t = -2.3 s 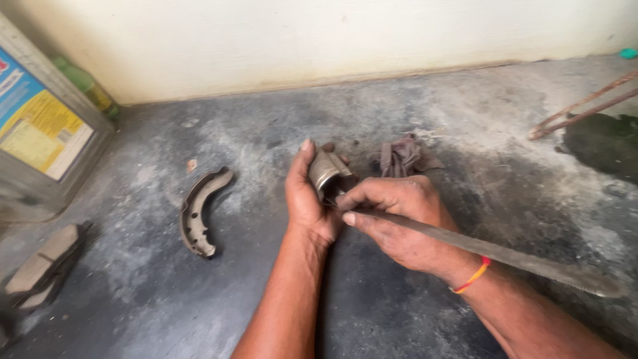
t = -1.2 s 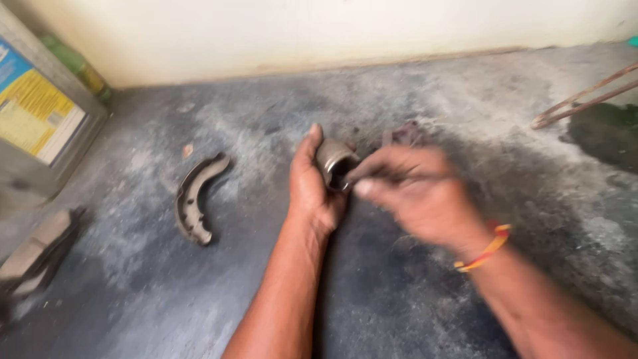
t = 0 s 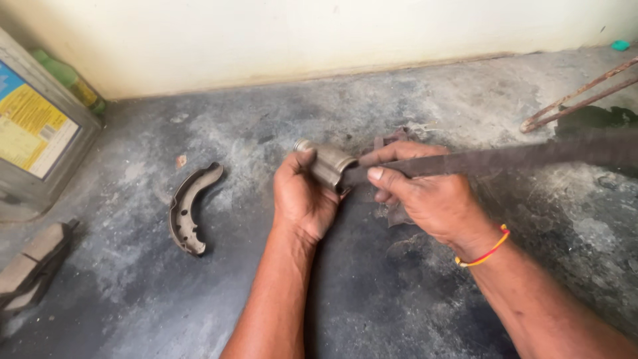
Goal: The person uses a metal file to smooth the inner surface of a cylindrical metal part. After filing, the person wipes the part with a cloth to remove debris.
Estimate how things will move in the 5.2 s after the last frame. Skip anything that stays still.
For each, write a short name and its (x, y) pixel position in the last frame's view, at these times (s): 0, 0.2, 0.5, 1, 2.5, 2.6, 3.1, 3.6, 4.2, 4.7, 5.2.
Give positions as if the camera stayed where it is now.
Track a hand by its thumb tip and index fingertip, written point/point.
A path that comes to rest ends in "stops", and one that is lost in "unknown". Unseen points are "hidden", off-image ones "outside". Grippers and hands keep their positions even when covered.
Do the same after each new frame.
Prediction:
hollow cylindrical metal part: (330, 167) (327, 165) (329, 163) (321, 167) (329, 168) (332, 169) (327, 169) (328, 160) (329, 163) (340, 164) (346, 168)
long flat metal file (hacksaw blade): (483, 160) (478, 167) (468, 199) (468, 178) (478, 175) (468, 197) (469, 163) (493, 157) (478, 153) (489, 138) (477, 131)
left hand: (305, 147)/(327, 142) (302, 146)/(329, 142) (304, 144)/(326, 145) (297, 142)/(323, 145) (307, 144)/(330, 147) (310, 141)/(329, 145) (304, 142)/(325, 146) (306, 145)/(328, 141) (309, 131)/(326, 143) (325, 134)/(330, 144) (328, 136)/(333, 142)
right hand: (373, 176)/(363, 164) (369, 178)/(361, 171) (362, 179)/(358, 175) (365, 176)/(358, 173) (375, 179)/(371, 182) (362, 179)/(359, 172) (368, 173)/(362, 178) (396, 164)/(382, 156) (369, 175)/(374, 168) (355, 187)/(361, 186) (357, 186)/(363, 187)

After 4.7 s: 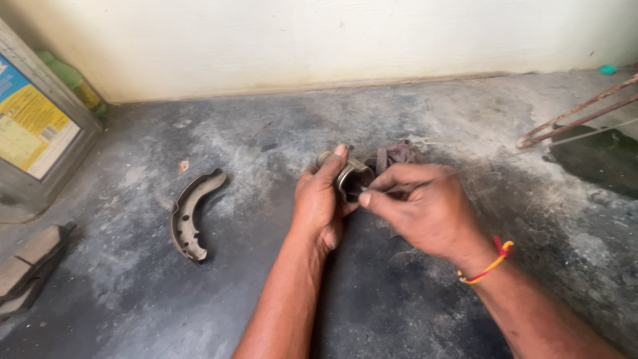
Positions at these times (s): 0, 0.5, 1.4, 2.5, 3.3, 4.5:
hollow cylindrical metal part: (352, 177) (358, 181) (354, 180) (349, 186) (342, 185) (350, 182)
long flat metal file (hacksaw blade): (503, 157) (491, 150) (480, 178) (481, 180) (492, 194) (488, 205)
left hand: (340, 147)/(343, 156) (342, 149)/(345, 154) (340, 148)/(325, 160) (338, 148)/(347, 157) (326, 149)/(339, 157) (340, 152)/(315, 162)
right hand: (368, 200)/(373, 199) (370, 199)/(375, 200) (360, 191)/(366, 195) (371, 181)/(377, 191) (370, 186)/(372, 205) (373, 189)/(380, 206)

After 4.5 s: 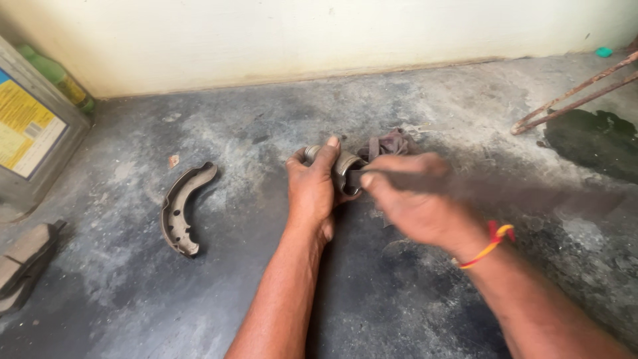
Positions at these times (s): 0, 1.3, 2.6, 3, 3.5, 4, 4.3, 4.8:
hollow cylindrical metal part: (344, 170) (343, 170) (342, 172) (340, 178) (326, 168) (324, 165) stops
long flat metal file (hacksaw blade): (483, 189) (480, 197) (476, 200) (481, 171) (496, 144) (482, 161) (474, 177) (472, 187)
left hand: (333, 139)/(308, 150) (325, 138)/(317, 145) (329, 137)/(313, 146) (326, 140)/(323, 143) (304, 140)/(333, 146) (296, 135)/(329, 140) (293, 138)/(327, 134) (293, 139)/(326, 140)
right hand: (367, 176)/(375, 193) (367, 172)/(373, 187) (363, 183)/(359, 187) (374, 183)/(369, 196) (414, 156)/(406, 170) (389, 170)/(384, 177) (380, 174)/(384, 177) (383, 168)/(384, 172)

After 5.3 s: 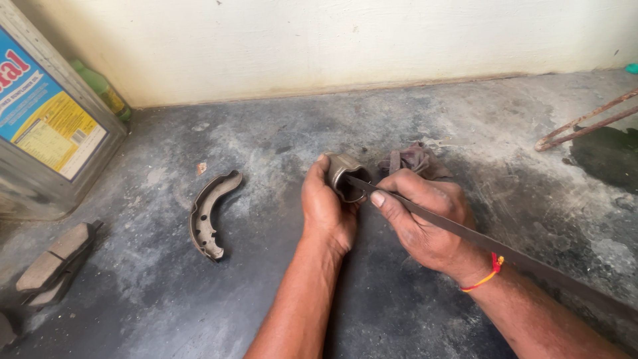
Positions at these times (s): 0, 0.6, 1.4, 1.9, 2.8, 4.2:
hollow cylindrical metal part: (348, 177) (351, 175) (335, 178) (336, 177) (336, 180) (329, 177)
long flat metal file (hacksaw blade): (483, 242) (467, 236) (489, 214) (464, 258) (485, 216) (492, 215)
left hand: (319, 158)/(345, 156) (320, 162)/(339, 154) (305, 166)/(334, 155) (307, 165)/(333, 157) (308, 165)/(342, 157) (297, 158)/(330, 157)
right hand: (377, 194)/(379, 195) (374, 185)/(383, 187) (377, 189)/(378, 206) (371, 194)/(374, 196) (383, 189)/(377, 203) (405, 181)/(396, 192)

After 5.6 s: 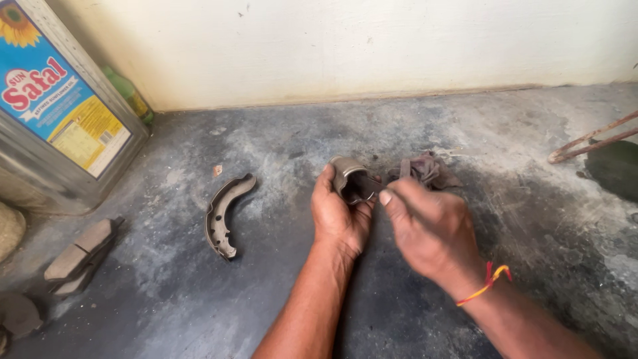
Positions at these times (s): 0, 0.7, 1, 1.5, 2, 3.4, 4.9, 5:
hollow cylindrical metal part: (352, 181) (350, 174) (366, 192) (327, 185) (352, 190) (351, 188) (337, 185) (336, 184)
long flat metal file (hacksaw blade): (459, 244) (493, 205) (527, 193) (522, 216) (478, 266) (488, 211) (481, 246) (479, 245)
left hand: (326, 168)/(352, 161) (329, 156)/(350, 150) (372, 191)/(369, 152) (288, 165)/(329, 163) (329, 162)/(349, 169) (320, 154)/(349, 169) (309, 166)/(340, 162) (308, 167)/(341, 162)
right hand: (383, 194)/(389, 199) (428, 186)/(417, 202) (484, 165)/(471, 172) (463, 184)/(453, 194) (402, 209)/(404, 213) (385, 195)/(383, 213) (402, 200)/(402, 207) (401, 202)/(400, 208)

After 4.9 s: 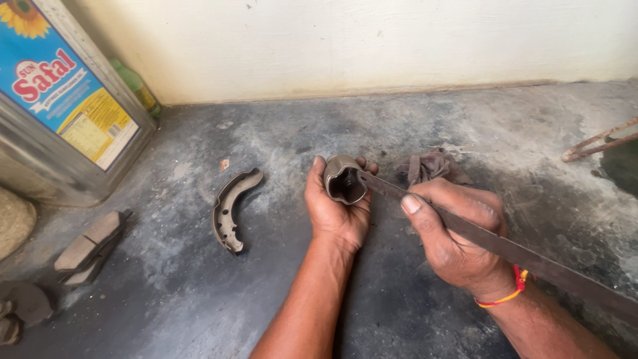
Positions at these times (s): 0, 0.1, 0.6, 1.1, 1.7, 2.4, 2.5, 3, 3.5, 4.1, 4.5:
hollow cylindrical metal part: (344, 179) (343, 179) (354, 178) (358, 180) (357, 177) (346, 179) (345, 178) (359, 179) stops
long flat metal file (hacksaw blade): (493, 244) (491, 243) (460, 262) (477, 254) (429, 247) (495, 231) (494, 232) (491, 241) (488, 246) (490, 243) (406, 288)
left hand: (316, 160)/(347, 156) (315, 161)/(348, 156) (322, 160)/(349, 158) (325, 164)/(354, 160) (326, 158)/(358, 156) (317, 161)/(349, 158) (316, 161)/(349, 156) (331, 160)/(359, 157) (322, 160)/(351, 158) (322, 155)/(356, 149) (322, 159)/(340, 155)
right hand: (411, 195)/(410, 203) (410, 197)/(409, 204) (391, 201)/(396, 203) (384, 198)/(391, 201) (380, 199)/(388, 201) (418, 191)/(410, 198) (422, 192)/(415, 199) (388, 198)/(385, 209) (382, 200)/(379, 207) (388, 198)/(384, 202) (365, 214)/(370, 205)

